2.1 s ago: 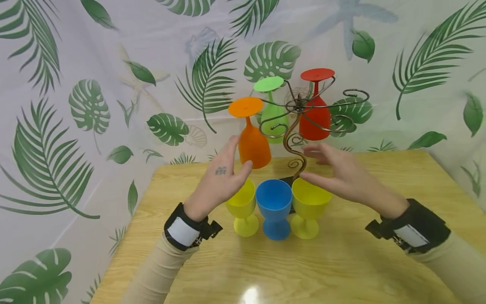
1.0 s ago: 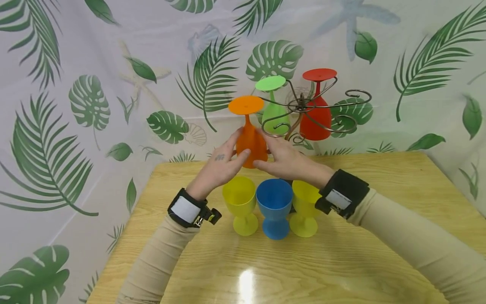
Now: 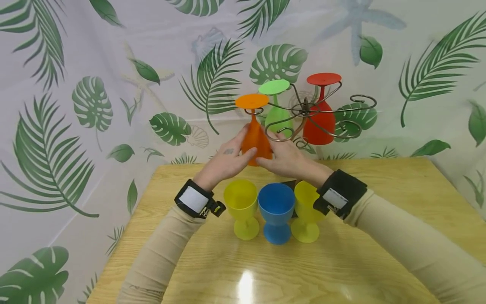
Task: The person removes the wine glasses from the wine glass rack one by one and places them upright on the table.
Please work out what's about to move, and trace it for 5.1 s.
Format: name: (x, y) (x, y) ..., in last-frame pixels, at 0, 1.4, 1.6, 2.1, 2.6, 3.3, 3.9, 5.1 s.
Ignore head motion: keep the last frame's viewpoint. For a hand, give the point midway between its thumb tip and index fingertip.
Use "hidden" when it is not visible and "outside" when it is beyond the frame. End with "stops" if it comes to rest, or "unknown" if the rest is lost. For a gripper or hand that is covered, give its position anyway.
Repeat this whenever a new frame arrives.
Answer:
orange plastic wine glass: (255, 136) (266, 143) (266, 144) (261, 147) (256, 154) (254, 173) (253, 192) (268, 221)
left hand: (260, 135) (270, 143) (269, 144) (265, 148) (259, 154) (259, 172) (256, 182) (269, 196)
right hand: (264, 143) (275, 152) (275, 153) (272, 155) (269, 160) (270, 178) (277, 185) (272, 222)

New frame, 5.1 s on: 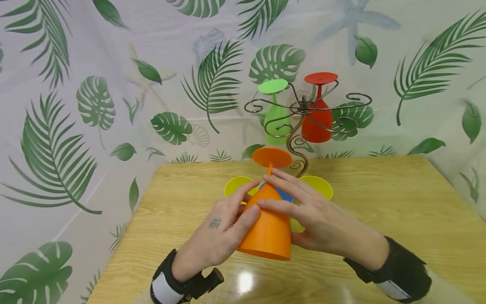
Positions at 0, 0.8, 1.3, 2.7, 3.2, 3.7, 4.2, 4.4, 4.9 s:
orange plastic wine glass: (268, 213) (299, 240) (315, 226) (319, 234) stops
left hand: (268, 190) (288, 204) (297, 203) (318, 220) (319, 223) (319, 224) (315, 217) (314, 204) (317, 169)
right hand: (271, 215) (302, 230) (311, 231) (316, 232) (317, 233) (317, 235) (348, 202) (348, 186) (337, 143)

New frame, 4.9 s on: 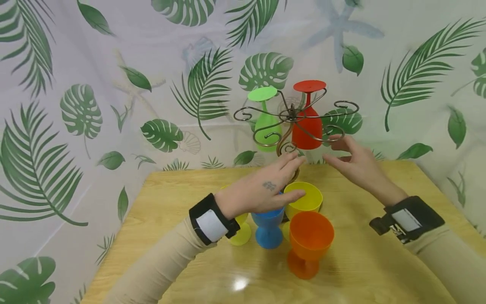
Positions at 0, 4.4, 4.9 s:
red plastic wine glass: (308, 121) (319, 117) (331, 120)
left hand: (307, 175) (329, 134) (335, 120)
right hand: (326, 149) (323, 124) (333, 130)

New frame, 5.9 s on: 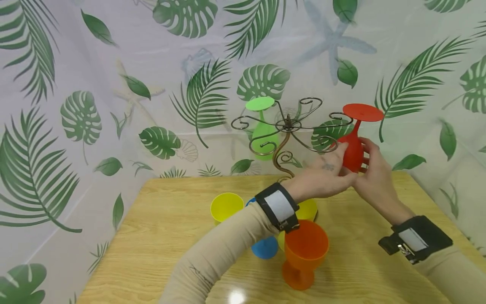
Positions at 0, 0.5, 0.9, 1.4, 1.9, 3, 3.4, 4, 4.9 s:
red plastic wine glass: (352, 145) (360, 155) (358, 169) (340, 192) (313, 213) (289, 236) (285, 235) (285, 242) (287, 226)
left hand: (349, 157) (356, 172) (347, 187) (321, 203) (302, 213) (281, 224) (277, 220) (270, 215) (269, 214)
right hand: (347, 152) (356, 160) (353, 171) (338, 194) (312, 210) (301, 223) (293, 243) (295, 243) (289, 229)

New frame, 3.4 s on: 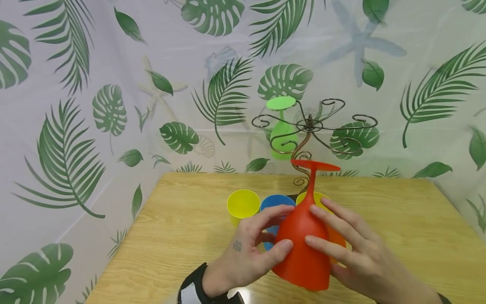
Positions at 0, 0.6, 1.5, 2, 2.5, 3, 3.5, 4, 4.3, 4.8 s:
red plastic wine glass: (305, 235) (305, 241) (306, 225) (303, 232) (295, 235) (291, 240) (288, 243) (287, 245) stops
left hand: (297, 219) (290, 214) (288, 213) (287, 213) (284, 217) (283, 222) (281, 224) (279, 226) stops
right hand: (313, 243) (315, 243) (308, 229) (306, 232) (300, 231) (302, 230) (297, 232) (296, 233) (296, 235) (293, 237)

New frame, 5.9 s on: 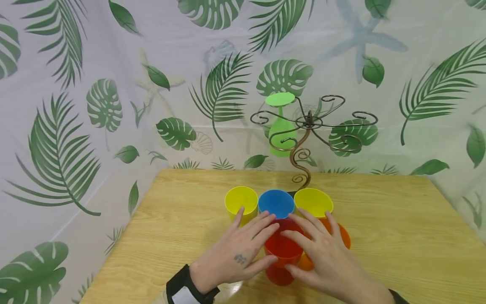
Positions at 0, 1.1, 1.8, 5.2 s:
left hand: (283, 234) (267, 187) (259, 143) (282, 130)
right hand: (287, 243) (292, 202) (279, 156) unknown

